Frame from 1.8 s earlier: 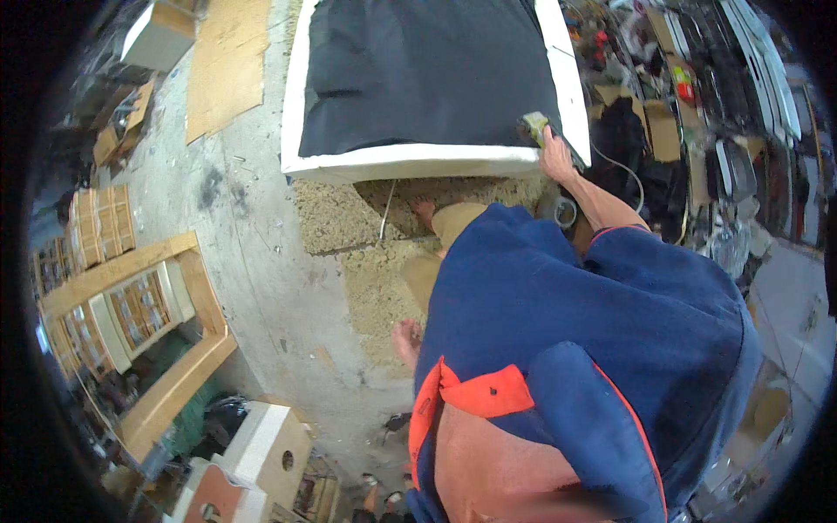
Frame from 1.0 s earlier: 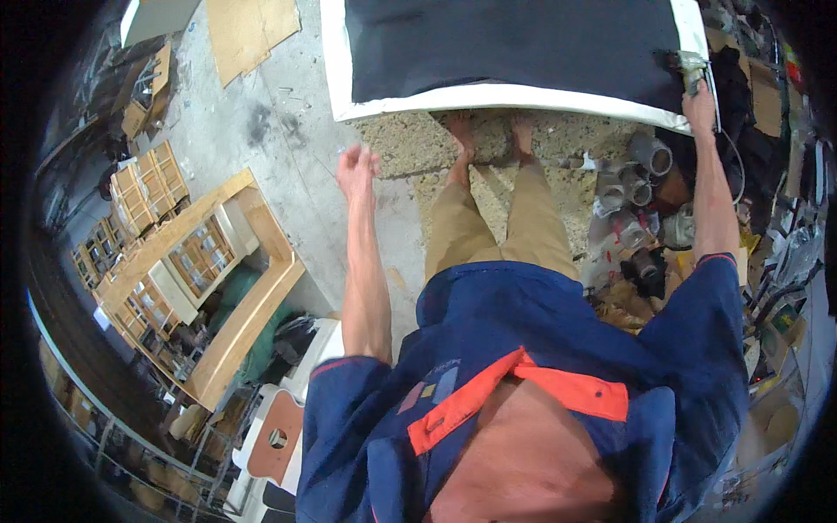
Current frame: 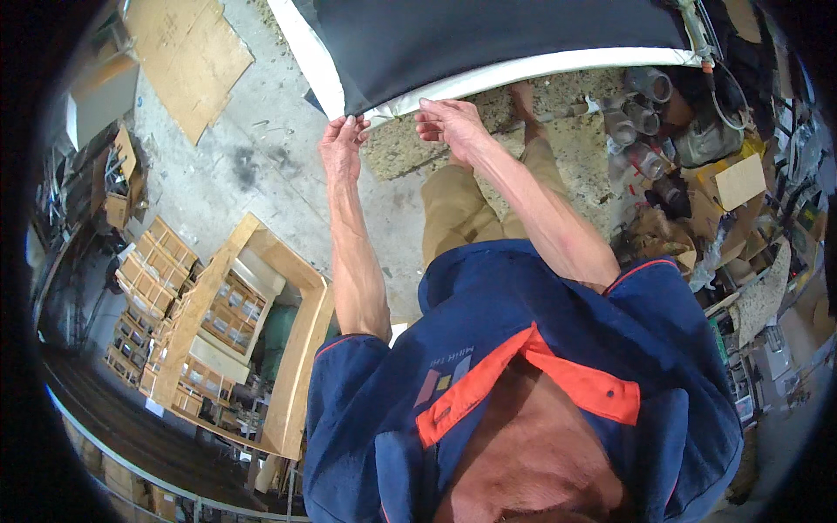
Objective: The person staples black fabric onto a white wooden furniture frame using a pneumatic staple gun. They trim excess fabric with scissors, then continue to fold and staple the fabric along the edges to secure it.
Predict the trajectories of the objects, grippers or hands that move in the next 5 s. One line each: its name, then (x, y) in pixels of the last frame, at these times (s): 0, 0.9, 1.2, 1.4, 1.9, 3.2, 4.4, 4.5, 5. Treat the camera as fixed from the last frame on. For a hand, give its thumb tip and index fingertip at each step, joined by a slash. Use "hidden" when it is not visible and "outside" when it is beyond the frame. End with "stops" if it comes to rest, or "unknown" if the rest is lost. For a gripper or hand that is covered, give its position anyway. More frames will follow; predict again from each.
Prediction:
black fabric sheet: (484, 29) (450, 31) (447, 36) (445, 39) (453, 38) (435, 28) outside outside (485, 9)
left hand: (350, 118)/(347, 117) (378, 105)/(386, 117) (383, 99)/(379, 105) (383, 96)/(380, 102) (392, 96)/(390, 102) (398, 90)/(396, 99) (491, 92)/(495, 65) stops
right hand: (423, 102)/(421, 109) (396, 95)/(394, 103) (398, 92)/(404, 102) (399, 90)/(404, 102) (404, 90)/(406, 99) (431, 80)/(430, 90) (524, 127)/(521, 130) (635, 33)/(637, 35) (688, 32)/(704, 19)

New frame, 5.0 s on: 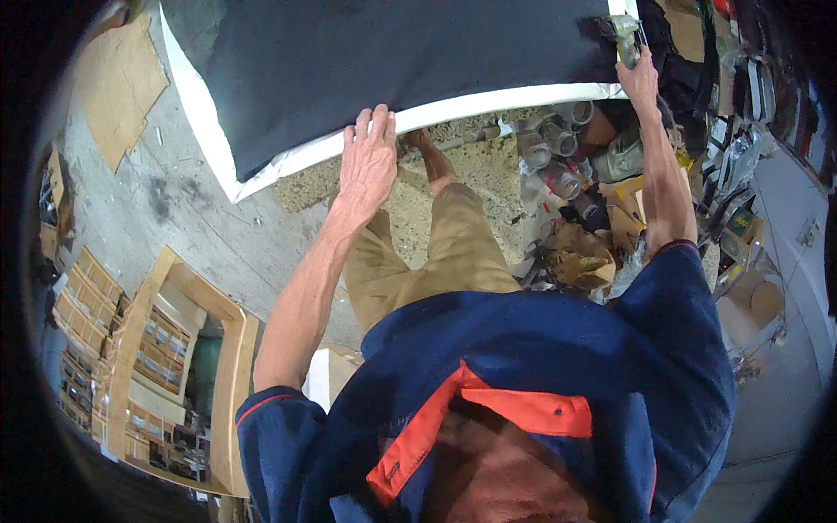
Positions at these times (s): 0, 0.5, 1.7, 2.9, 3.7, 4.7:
yellow pneumatic staple gun: (626, 42) (521, 160) (443, 133) (433, 138) (384, 151) (385, 152)
black fabric sheet: (379, 50) (387, 57) (393, 69) (380, 75) (383, 75) (358, 82)
left hand: (387, 145)/(388, 114) (399, 146)/(400, 110) (376, 153)/(368, 127) (359, 125)/(352, 137) (351, 121)/(347, 126) (281, 145)/(286, 148)
right hand: (621, 60)/(643, 46) (514, 181)/(521, 174) (444, 158)/(452, 156) (435, 153)/(443, 159) (399, 168)/(410, 160) (399, 168)/(411, 161)

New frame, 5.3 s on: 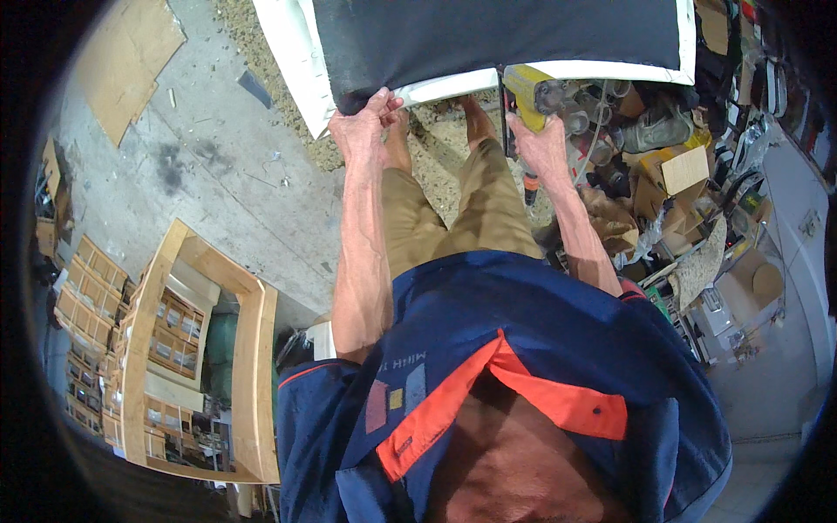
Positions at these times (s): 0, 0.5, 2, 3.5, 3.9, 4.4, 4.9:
yellow pneumatic staple gun: (526, 101) (527, 100) (485, 108) (480, 108) (462, 114) stops
left hand: (387, 92)/(374, 90) (423, 96)/(419, 110) (432, 80)/(421, 94) (371, 87)/(364, 93) (370, 93)/(357, 96) (374, 95)/(363, 95) (405, 73)/(401, 89)
right hand: (510, 119)/(514, 114) (511, 118)/(515, 114) (468, 128)/(476, 119) (458, 133)/(468, 123) (443, 133)/(451, 134) (439, 136)/(451, 126) (442, 126)/(448, 121)

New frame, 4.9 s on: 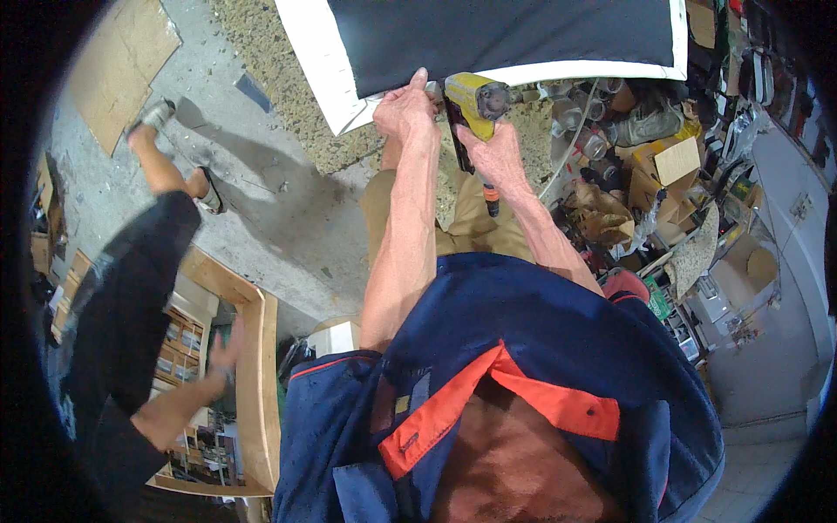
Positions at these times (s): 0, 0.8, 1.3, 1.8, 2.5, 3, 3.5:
yellow pneumatic staple gun: (475, 110) (484, 115) (468, 113) (464, 113) (543, 60) (542, 58) (543, 71)
black fabric sheet: (490, 31) (489, 35) (491, 34) (489, 24) (473, 14) (455, 9) (404, 5)
left hand: (422, 71)/(418, 86) (425, 81)/(419, 90) (425, 82)/(413, 90) (422, 83)/(412, 93) (354, 94)/(348, 99) (349, 99)/(343, 103) (353, 104)/(350, 108)
right hand: (460, 123)/(464, 118) (466, 133)/(470, 135) (454, 132)/(459, 125) (455, 131)/(469, 115) (512, 75)/(555, 56) (521, 77)/(555, 61) (371, 101)/(373, 112)

